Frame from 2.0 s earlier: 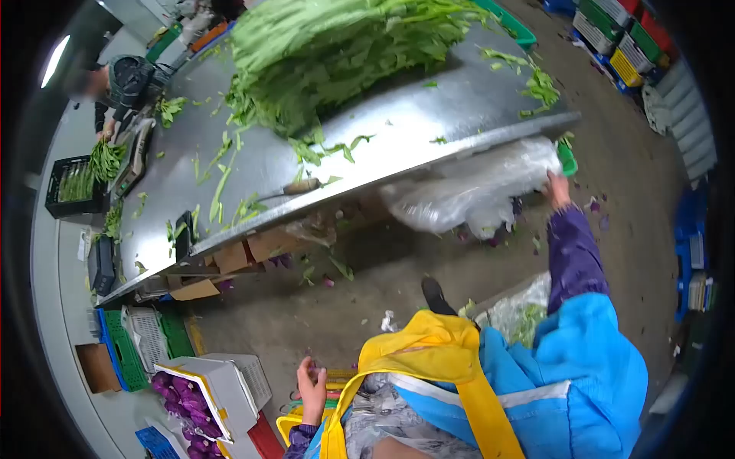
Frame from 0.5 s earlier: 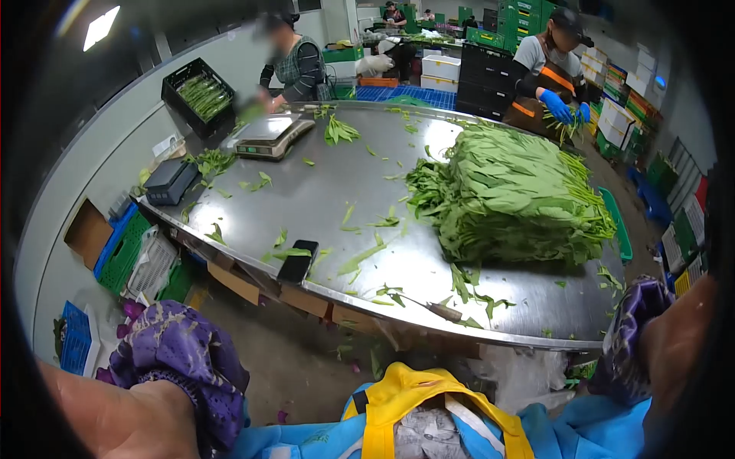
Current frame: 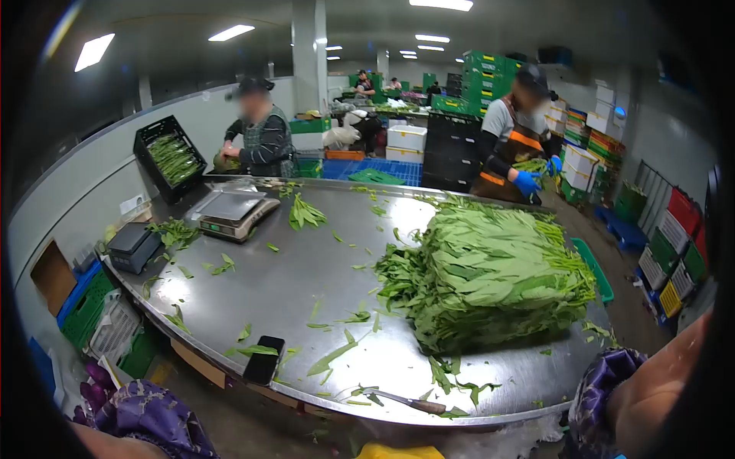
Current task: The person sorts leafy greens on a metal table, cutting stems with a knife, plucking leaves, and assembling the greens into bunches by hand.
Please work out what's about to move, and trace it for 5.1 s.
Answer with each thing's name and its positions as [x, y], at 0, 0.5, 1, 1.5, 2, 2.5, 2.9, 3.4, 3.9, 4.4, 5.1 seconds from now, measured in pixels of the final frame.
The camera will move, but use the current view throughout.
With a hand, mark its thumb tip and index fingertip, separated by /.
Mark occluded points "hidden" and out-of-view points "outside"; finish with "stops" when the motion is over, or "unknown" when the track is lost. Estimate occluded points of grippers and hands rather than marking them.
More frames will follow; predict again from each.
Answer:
large stack of leafy greens: [491, 275] [491, 275] [484, 283] [480, 264] [490, 267] stops
bunch of leafy greens: hidden hidden hidden hidden hidden hidden [508, 268] [525, 245] [548, 196] [499, 207] [350, 329]
right hand: [616, 398]/[650, 374] [594, 306]/[611, 280] [487, 340]/[481, 340] [463, 302]/[461, 303] [494, 346]/[489, 340] [564, 288]/[570, 252] [566, 284]/[566, 258] [573, 263]/[573, 243] [588, 224]/[587, 208] [530, 230]/[507, 235] [390, 360]/[389, 366]

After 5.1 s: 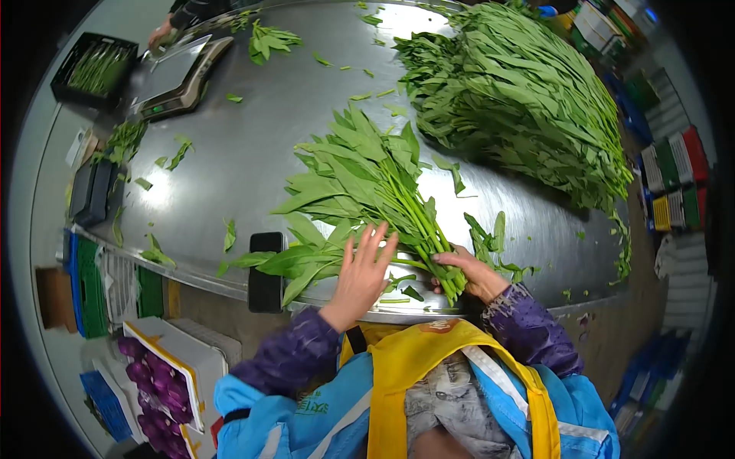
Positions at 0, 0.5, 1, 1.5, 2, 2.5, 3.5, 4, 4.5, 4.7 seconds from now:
bunch of leafy greens: [373, 207] [458, 178] [458, 218] [486, 235] [504, 241] [511, 220] [503, 210] [423, 193] [411, 213] [401, 216]
wooden-handled knife: [402, 302] [402, 302] [544, 255] [547, 250] [570, 244] stops
left hand: [382, 271]/[394, 235] [455, 179]/[473, 141] [482, 217]/[477, 203] [516, 225]/[509, 208] [530, 240]/[531, 215] [556, 177]/[529, 148] [513, 270]/[493, 226] [367, 218]/[400, 163] [376, 214]/[423, 181] [367, 216]/[412, 180]
right hand: [435, 253]/[429, 251] [520, 245]/[501, 235] [525, 254]/[528, 232] [535, 255]/[541, 247] [561, 190]/[548, 185] [519, 257]/[530, 184] [520, 208]/[502, 189] [506, 256]/[502, 245] [513, 243]/[509, 234] [508, 243]/[507, 231]

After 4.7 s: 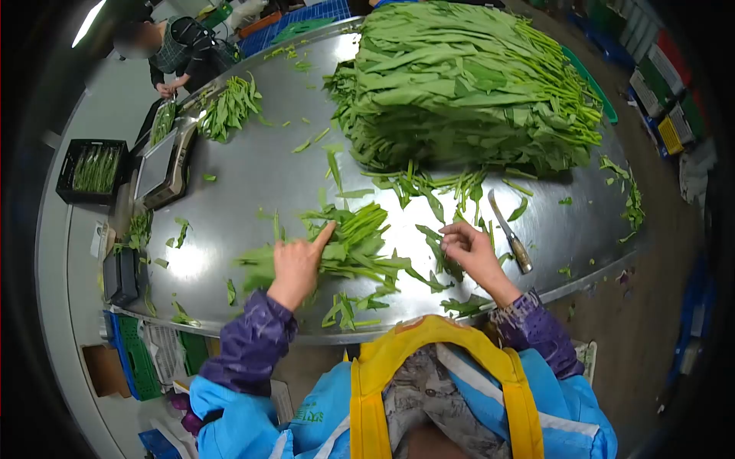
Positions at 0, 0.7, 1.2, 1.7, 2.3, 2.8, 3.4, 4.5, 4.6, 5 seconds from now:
bunch of leafy greens: [331, 250] [361, 236] [374, 236] [376, 229] [360, 228] [372, 256] [368, 246] [368, 238] stops
left hand: [304, 257]/[328, 217] [318, 261]/[332, 207] [324, 263]/[333, 209] [342, 272]/[329, 208] [326, 263]/[315, 211] [325, 264]/[349, 237] [326, 254]/[360, 227] [327, 261]/[315, 215] [336, 261]/[323, 216] [337, 259]/[304, 213]
right hand: [444, 247]/[442, 235] [410, 254]/[417, 236] [440, 218]/[437, 213] [431, 228]/[429, 219] [482, 200]/[483, 200] [482, 184]/[479, 183] [474, 171]/[470, 175] [449, 219]/[442, 193] [409, 235]/[400, 213] [427, 236]/[429, 230]

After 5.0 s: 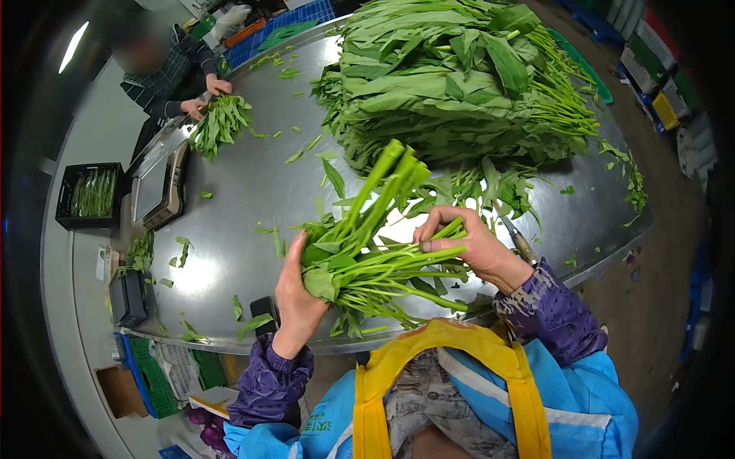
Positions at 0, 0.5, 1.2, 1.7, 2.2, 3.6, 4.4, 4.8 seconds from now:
bunch of leafy greens: [367, 250] [372, 249] [344, 248] [364, 254] [350, 250] [378, 254] [320, 236] [325, 269]
left hand: [337, 274]/[299, 232] [340, 274]/[323, 229] [303, 268]/[294, 225] [323, 277]/[316, 232] [316, 273]/[301, 233] [345, 295]/[350, 254] [298, 280]/[359, 267] [361, 317]/[373, 296]
right hand: [425, 247]/[427, 241] [432, 217]/[421, 207] [546, 151]/[553, 147] [419, 227]/[415, 213] [524, 152]/[527, 151] [416, 179]/[433, 155] [321, 342]/[305, 339] [369, 340]/[365, 333]

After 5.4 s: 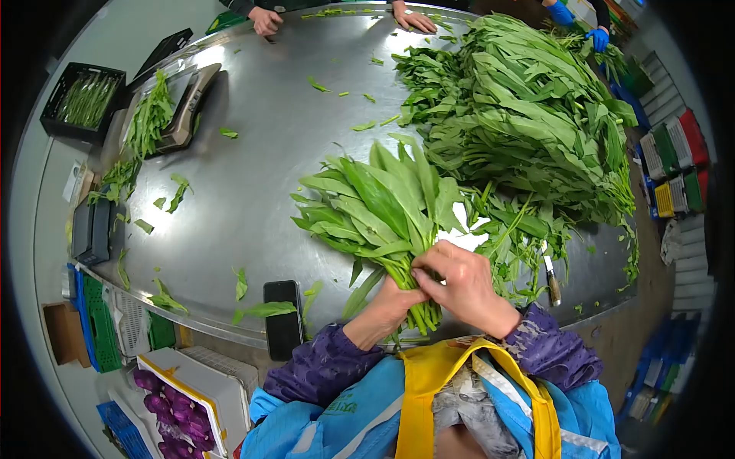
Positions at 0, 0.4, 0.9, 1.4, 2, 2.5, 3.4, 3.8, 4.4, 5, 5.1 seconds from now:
bunch of leafy greens: [381, 227] [381, 219] [363, 219] [365, 209] [331, 169] [354, 176] [303, 120] [330, 158] [335, 173] [345, 178] [348, 170]
left hand: [434, 290]/[432, 262] [434, 288]/[433, 259] [413, 285]/[406, 246] [413, 276]/[413, 255] [291, 185]/[312, 168] [292, 176]/[304, 150] [289, 149]/[279, 135] [275, 138]/[273, 120] [286, 147]/[276, 127] [288, 155]/[295, 133] [296, 157]/[306, 134]
right hand: [419, 273]/[421, 265] [416, 264]/[420, 256] [464, 299]/[457, 292] [425, 254]/[436, 252] [466, 263]/[472, 268] [467, 264]/[478, 270] [471, 271]/[485, 275] [475, 290]/[489, 287] [460, 264]/[471, 256] [372, 223]/[373, 215] [369, 233]/[371, 221]

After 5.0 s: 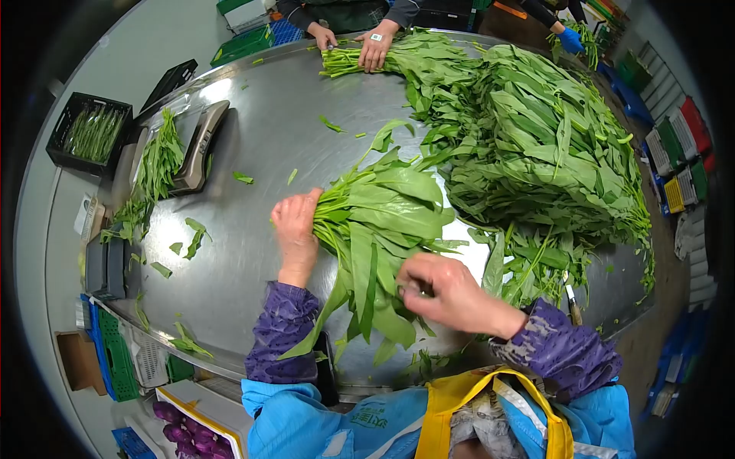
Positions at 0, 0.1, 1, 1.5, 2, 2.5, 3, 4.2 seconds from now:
bunch of leafy greens: [373, 235] [379, 233] [395, 230] [395, 233] [397, 230] [397, 233] [393, 232] [226, 154]
left hand: [313, 212]/[319, 190] [321, 214]/[330, 191] [337, 210]/[349, 190] [344, 213]/[358, 193] [350, 214]/[364, 194] [348, 217]/[360, 193] [319, 225]/[329, 195] [299, 177]/[291, 162]
right hand: [409, 292]/[409, 284] [407, 303]/[409, 292] [425, 238]/[424, 230] [423, 250]/[428, 243] [421, 239]/[424, 236] [428, 224]/[430, 222] [510, 233]/[505, 236] [479, 231]/[473, 232]

